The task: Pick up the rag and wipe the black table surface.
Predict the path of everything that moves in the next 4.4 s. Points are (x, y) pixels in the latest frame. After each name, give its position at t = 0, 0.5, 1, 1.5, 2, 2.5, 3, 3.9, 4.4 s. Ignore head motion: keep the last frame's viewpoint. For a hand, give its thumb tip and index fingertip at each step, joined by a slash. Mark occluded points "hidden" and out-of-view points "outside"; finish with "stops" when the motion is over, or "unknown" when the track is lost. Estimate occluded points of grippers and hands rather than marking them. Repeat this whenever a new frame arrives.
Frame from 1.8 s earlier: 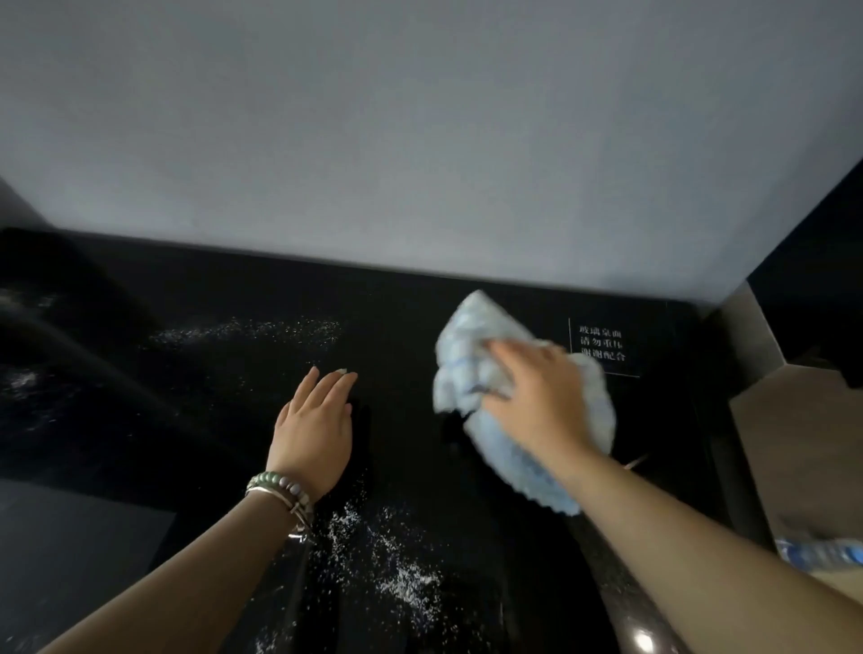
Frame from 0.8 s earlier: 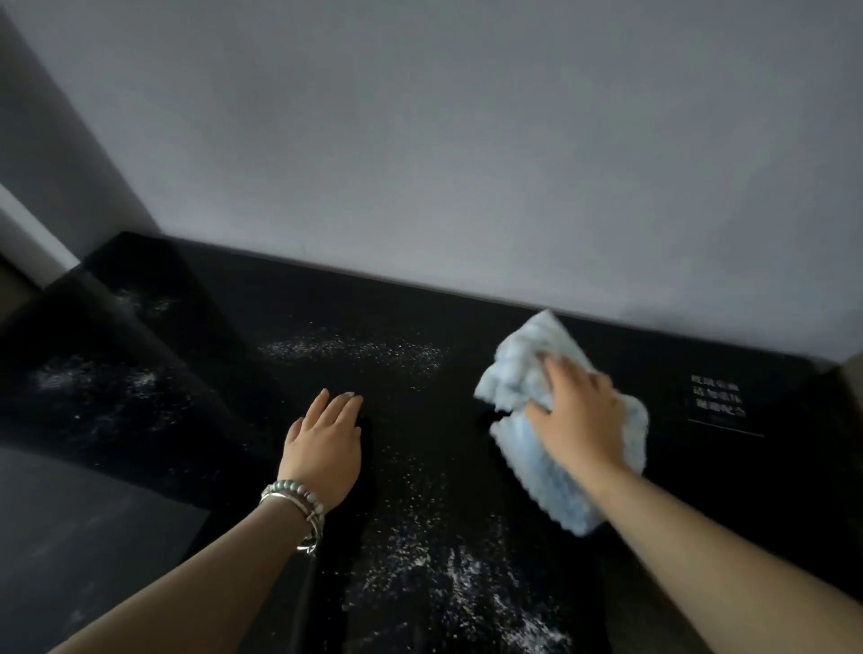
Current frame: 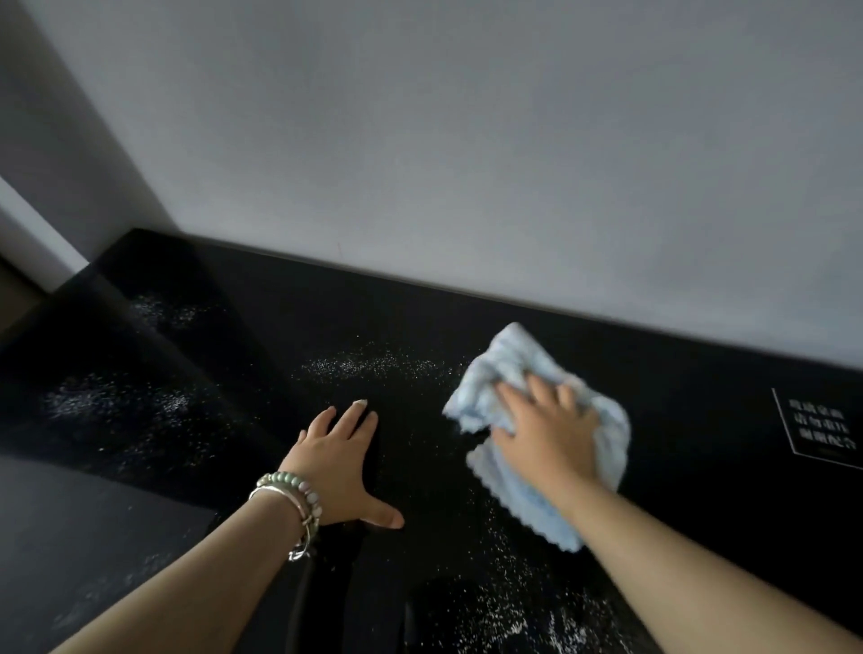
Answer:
light blue rag: (537, 432) (586, 380) (538, 357) (505, 358) (607, 443) (801, 577) outside outside outside
left hand: (404, 523)/(374, 405) (390, 530)/(379, 402) (389, 528)/(376, 401) (391, 526)/(374, 401) (402, 516)/(384, 415) (495, 649)/(461, 556) outside outside outside
right hand: (492, 423)/(494, 394) (538, 353)/(556, 323) (492, 341)/(490, 316) (458, 355)/(450, 326) (559, 427)/(557, 381) (751, 531)/(732, 470) outside outside outside

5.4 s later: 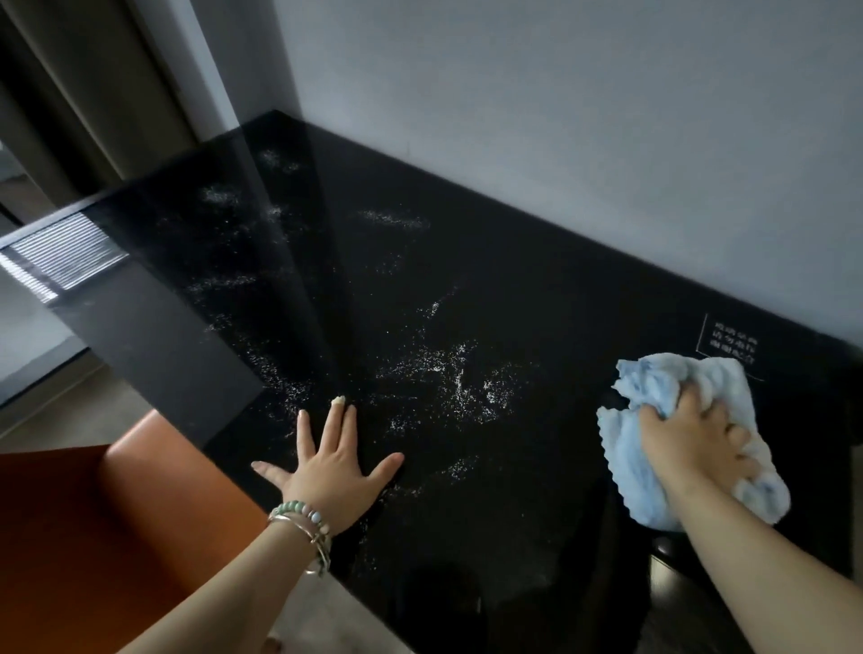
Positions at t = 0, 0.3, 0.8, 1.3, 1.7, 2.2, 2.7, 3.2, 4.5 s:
light blue rag: (690, 440) (539, 441) (562, 399) (605, 421) (480, 479) (454, 491) (383, 520) (290, 564) (460, 515)
left hand: (402, 450)/(351, 401) (403, 450)/(353, 400) (395, 440)/(353, 400) (360, 451)/(345, 399) (320, 476)/(305, 425) (266, 507)/(267, 452) (227, 518)/(233, 461) (187, 540)/(198, 472) (292, 485)/(296, 433)
right hand: (651, 404)/(687, 389) (503, 424)/(501, 394) (525, 390)/(527, 357) (564, 402)/(571, 372) (451, 478)/(447, 427) (427, 486)/(429, 432) (353, 518)/(350, 462) (246, 562)/(243, 506) (427, 509)/(438, 455)

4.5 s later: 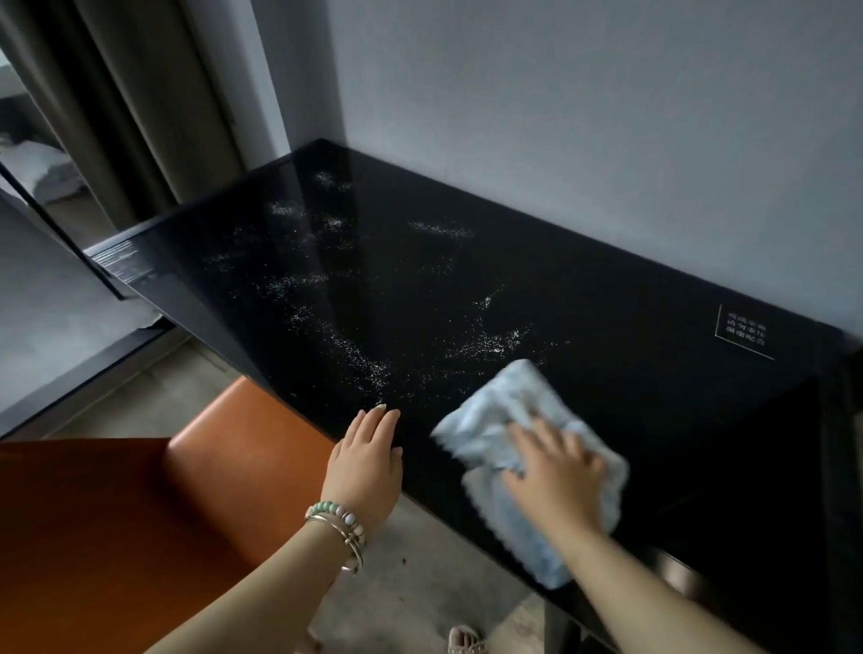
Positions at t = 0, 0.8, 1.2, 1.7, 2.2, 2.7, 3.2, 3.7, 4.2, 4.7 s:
light blue rag: (533, 465) (593, 440) (667, 418) (595, 391) (590, 347) (589, 332) (546, 337) (563, 356) (546, 396) (506, 449)
left hand: (394, 437)/(392, 397) (449, 425)/(433, 374) (460, 399)/(443, 367) (472, 410)/(440, 356) (457, 361)/(425, 326) (436, 349)/(419, 335) (425, 347)/(420, 336) (415, 366)/(417, 341) (352, 429)/(351, 393) (301, 471)/(312, 423)
right hand: (504, 461)/(508, 418) (551, 440)/(558, 402) (633, 402)/(638, 385) (573, 388)/(579, 366) (556, 341)/(557, 317) (551, 323)/(556, 303) (512, 324)/(516, 304) (529, 341)/(530, 329) (512, 380)/(515, 355) (471, 439)/(477, 399)

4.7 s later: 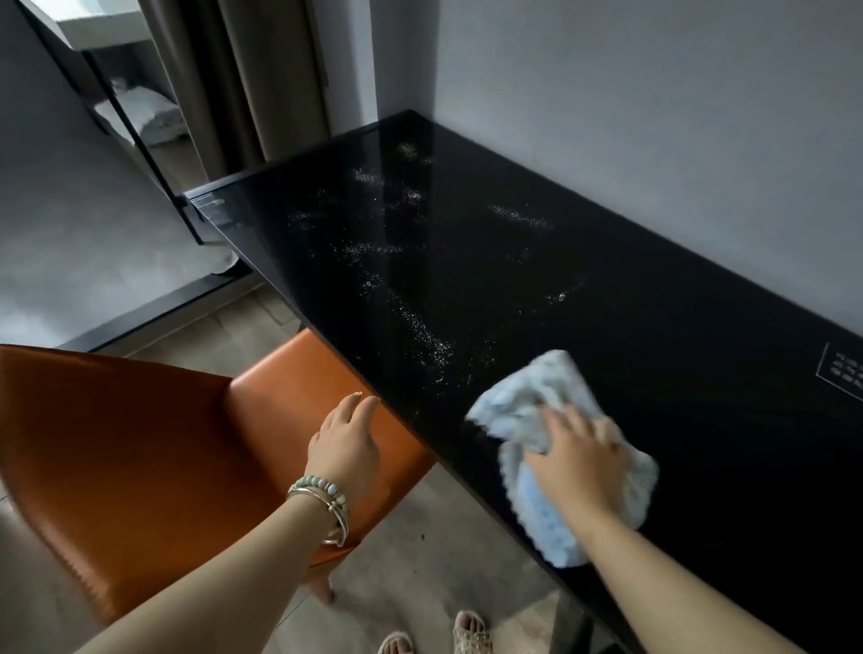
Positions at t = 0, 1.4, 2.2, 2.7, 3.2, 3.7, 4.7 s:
light blue rag: (564, 452) (481, 460) (489, 455) (484, 426) (450, 419) (483, 391) (510, 359)
left hand: (359, 432)/(374, 388) (398, 388)/(397, 344) (535, 490)/(537, 473) (553, 455)/(524, 388) (495, 422)/(490, 390) (536, 413)/(538, 374) (562, 394)/(571, 357)
right hand: (529, 434)/(540, 396) (454, 441)/(469, 387) (592, 434)/(582, 413) (606, 425)/(596, 403) (592, 424)/(578, 397) (588, 395)/(588, 368) (602, 377)/(600, 350)

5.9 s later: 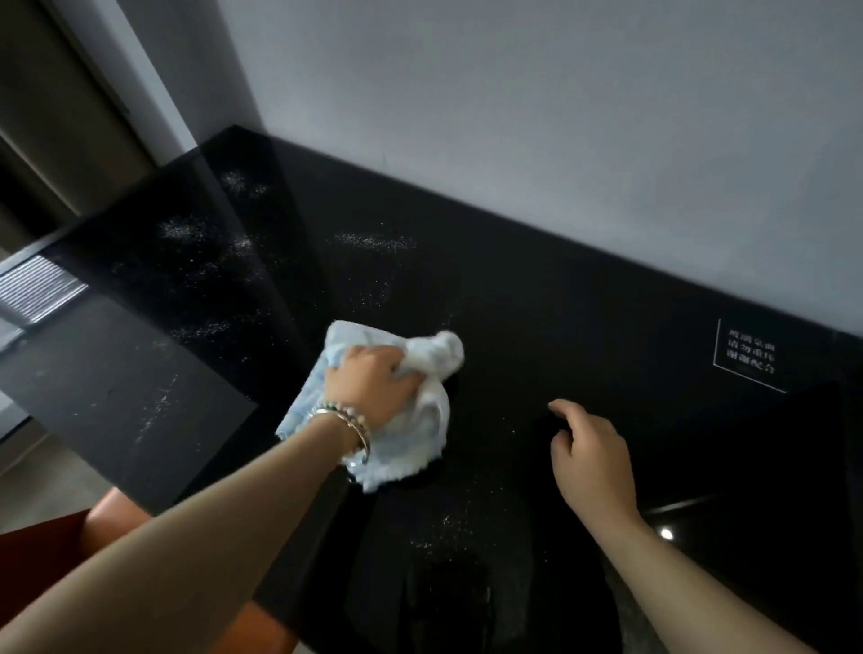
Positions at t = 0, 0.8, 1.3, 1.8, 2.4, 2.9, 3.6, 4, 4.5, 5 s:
light blue rag: (375, 402) (447, 344) (483, 329) (508, 328) (528, 348) (554, 305) (529, 366) (645, 348) (693, 308) (604, 267)
left hand: (414, 364)/(406, 368) (513, 331)/(492, 302) (549, 339)/(536, 304) (543, 320)/(559, 295) (563, 362)/(582, 320) (452, 288)/(454, 266) (456, 295)/(464, 280) (479, 357)/(488, 336) (488, 323)/(477, 289) (465, 300)/(472, 289)
right hand: (555, 428)/(550, 394) (632, 389)/(631, 364) (656, 373)/(650, 352) (654, 376)/(651, 353) (618, 325)/(614, 305) (535, 286)/(535, 264) (506, 360)/(495, 352) (630, 338)/(641, 326) (680, 288)/(692, 259) (589, 271)/(580, 239)

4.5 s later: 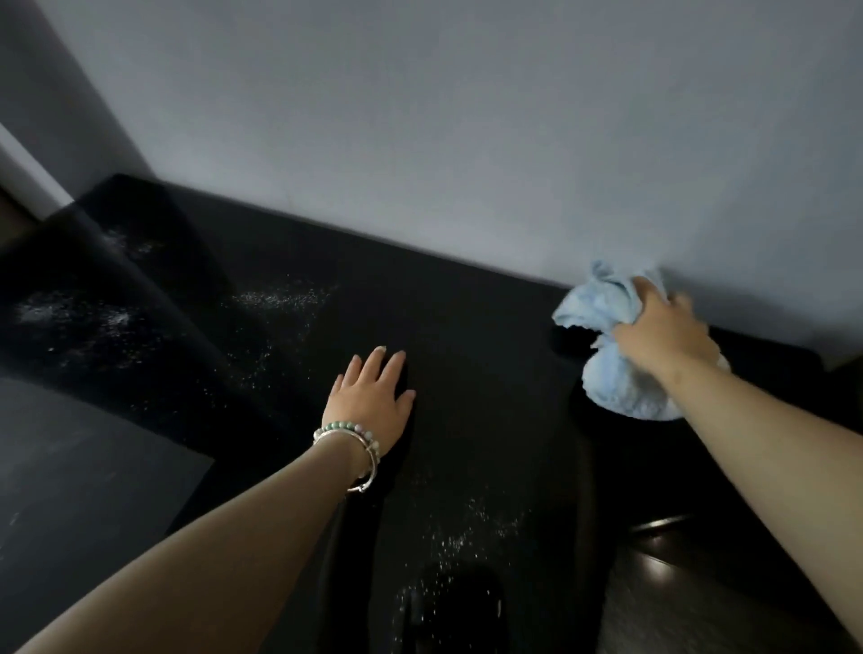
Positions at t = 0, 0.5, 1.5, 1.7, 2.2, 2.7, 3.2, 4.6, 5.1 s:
light blue rag: (634, 342) (537, 300) (523, 389) (479, 499) (521, 534) (620, 583) outside (430, 616) outside
left hand: (410, 387)/(397, 345) (382, 362)/(392, 345) (372, 474)/(360, 412) (340, 542)/(323, 461) (319, 631)/(291, 543) outside/(252, 596) outside outside outside
right hand: (617, 323)/(626, 286) (521, 307)/(508, 272) (500, 381)/(489, 350) (448, 492)/(430, 457) (494, 517)/(486, 502) (574, 576)/(574, 527) outside (377, 622)/(424, 563) outside/(209, 580)

